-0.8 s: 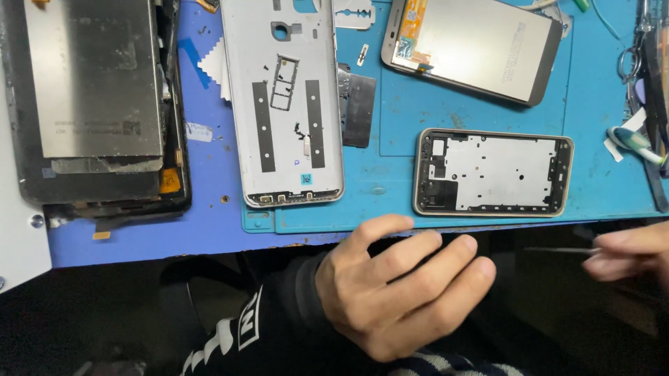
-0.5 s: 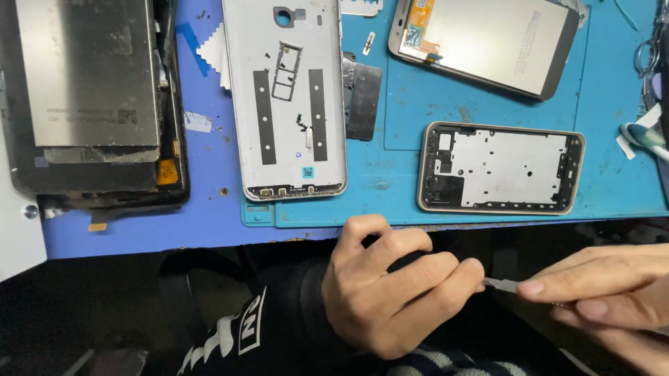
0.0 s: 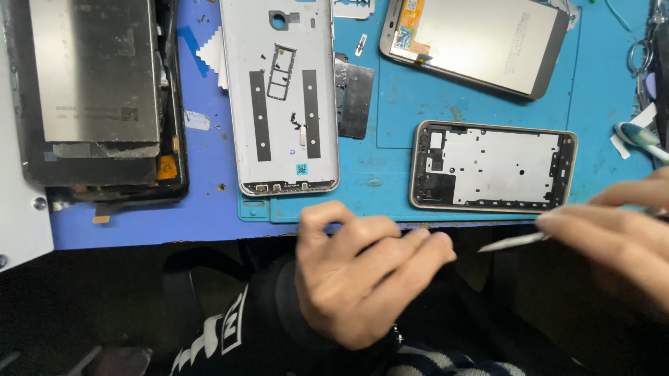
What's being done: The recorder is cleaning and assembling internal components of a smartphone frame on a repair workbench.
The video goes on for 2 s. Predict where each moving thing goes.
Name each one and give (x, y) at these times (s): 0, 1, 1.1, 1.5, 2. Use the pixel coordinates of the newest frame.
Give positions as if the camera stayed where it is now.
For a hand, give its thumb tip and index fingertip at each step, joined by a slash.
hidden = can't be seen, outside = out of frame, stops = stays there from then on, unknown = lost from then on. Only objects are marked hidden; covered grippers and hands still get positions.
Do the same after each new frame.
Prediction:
metal tweezers: (533, 238) (505, 153) (496, 154) (475, 156) (470, 160)
left hand: (436, 257)/(438, 233) (437, 235)/(414, 205) (431, 217)/(413, 182) (414, 205)/(413, 179) (410, 214)/(417, 189)
right hand: (566, 248)/(541, 208) (534, 173)/(508, 140) (529, 172)/(505, 146) (504, 160)/(481, 139) (502, 171)/(482, 154)

